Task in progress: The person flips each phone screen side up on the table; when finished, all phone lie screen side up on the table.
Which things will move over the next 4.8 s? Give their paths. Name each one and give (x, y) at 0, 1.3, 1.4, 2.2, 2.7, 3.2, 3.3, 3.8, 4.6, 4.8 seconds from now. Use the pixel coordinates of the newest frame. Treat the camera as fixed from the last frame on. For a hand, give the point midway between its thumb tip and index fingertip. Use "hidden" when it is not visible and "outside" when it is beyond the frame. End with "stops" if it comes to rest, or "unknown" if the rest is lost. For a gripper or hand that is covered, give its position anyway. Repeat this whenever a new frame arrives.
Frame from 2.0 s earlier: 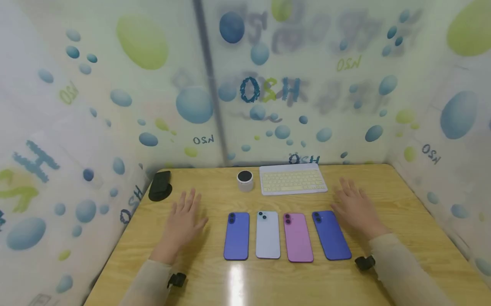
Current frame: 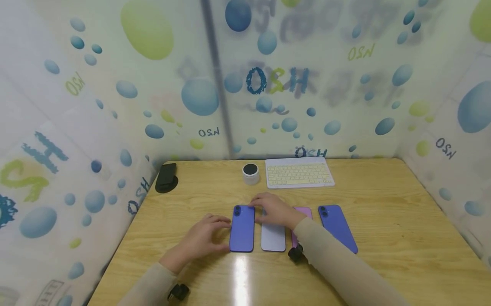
blue smartphone: (242, 228) (242, 228) (243, 228) (240, 226) (237, 224) (235, 223) (234, 223) (233, 223) stops
left hand: (228, 238) (229, 239) (229, 239) (230, 238) (229, 237) (227, 235) (227, 234) (226, 229) (222, 226) (221, 226)
right hand: (247, 213) (246, 216) (246, 216) (244, 210) (240, 207) (235, 207) (233, 207) (230, 206) (226, 206) (227, 208)

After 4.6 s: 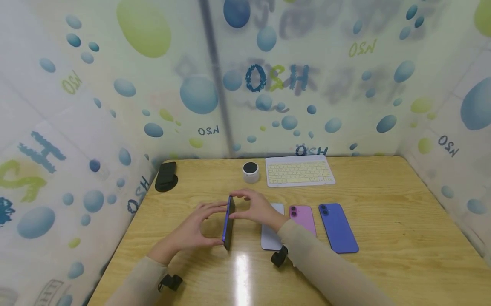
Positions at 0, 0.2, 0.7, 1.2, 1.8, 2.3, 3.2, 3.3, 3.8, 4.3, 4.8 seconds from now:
pale blue smartphone: (271, 235) (271, 235) (271, 235) (271, 235) (271, 235) (271, 235) (271, 235) (271, 235) (271, 235) (271, 235) (275, 224)
left hand: (222, 225) (220, 225) (216, 226) (212, 229) (209, 231) (209, 235) (233, 227) (237, 227) (253, 232) (259, 236) (259, 234)
right hand: (226, 205) (226, 207) (229, 212) (228, 214) (228, 214) (228, 215) (263, 214) (268, 214) (278, 216) stops

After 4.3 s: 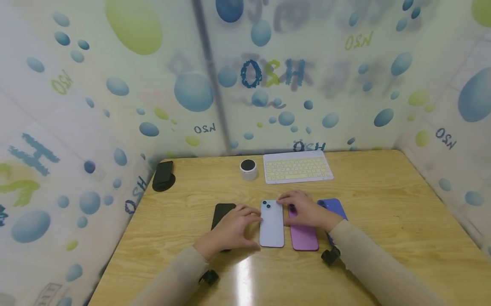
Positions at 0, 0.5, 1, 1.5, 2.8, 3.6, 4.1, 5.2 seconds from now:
pale blue smartphone: (272, 224) (271, 223) (269, 223) (265, 221) (259, 220) (255, 219) (256, 220) (251, 221)
left hand: (258, 233) (257, 232) (257, 232) (257, 233) (258, 225) (255, 223) (253, 223) (243, 227)
right hand: (275, 213) (275, 212) (275, 210) (271, 205) (261, 204) (258, 204) (258, 205) (259, 212)

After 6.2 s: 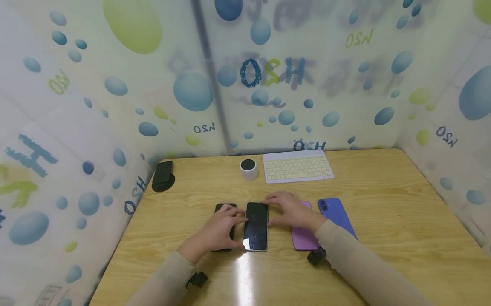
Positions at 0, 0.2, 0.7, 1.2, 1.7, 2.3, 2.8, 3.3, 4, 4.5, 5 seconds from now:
pink smartphone: (304, 236) (304, 236) (304, 236) (304, 236) (304, 236) (305, 226) (304, 226) (304, 226) (301, 224) (298, 223) (295, 223)
left hand: (243, 234) (247, 231) (266, 229) (287, 233) (289, 233) (290, 233) (290, 234) (290, 235) (289, 233) stops
right hand: (261, 213) (269, 212) (294, 207) (304, 209) (306, 212) (306, 215) (305, 214) (305, 213) (304, 208) (300, 206) (294, 206)

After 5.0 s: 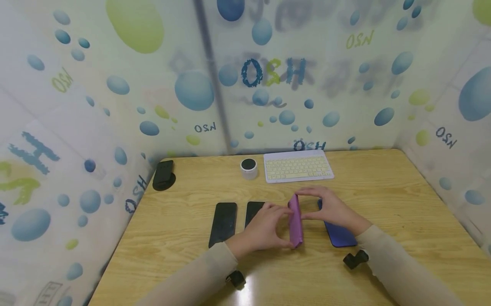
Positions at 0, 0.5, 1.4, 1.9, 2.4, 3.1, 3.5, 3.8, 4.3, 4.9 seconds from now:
left hand: (290, 229) (290, 225) (281, 223) (277, 224) (274, 228) (276, 232) (287, 230) (302, 230) (318, 230) (323, 230)
right hand: (294, 205) (291, 206) (287, 208) (287, 211) (290, 213) (294, 212) (309, 207) (325, 205) (336, 203) (337, 207)

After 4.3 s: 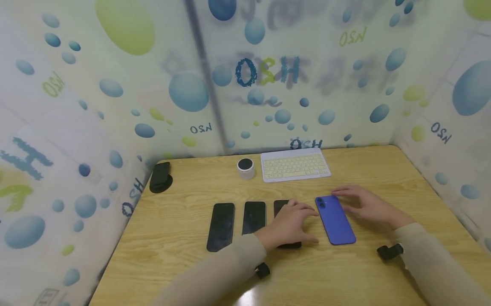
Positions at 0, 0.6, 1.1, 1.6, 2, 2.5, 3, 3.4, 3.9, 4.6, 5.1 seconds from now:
blue smartphone: (335, 220) (335, 220) (335, 222) (332, 222) (331, 222) (332, 222) (330, 220) (326, 219) (322, 217) (323, 216) (319, 217)
left hand: (315, 228) (320, 228) (321, 229) (322, 230) (322, 230) (322, 230) (322, 230) (324, 229) (326, 224) (321, 220) (314, 220)
right hand: (333, 201) (334, 205) (334, 208) (334, 208) (334, 208) (335, 207) (333, 201) (329, 200) (326, 200) (321, 200) (319, 208)

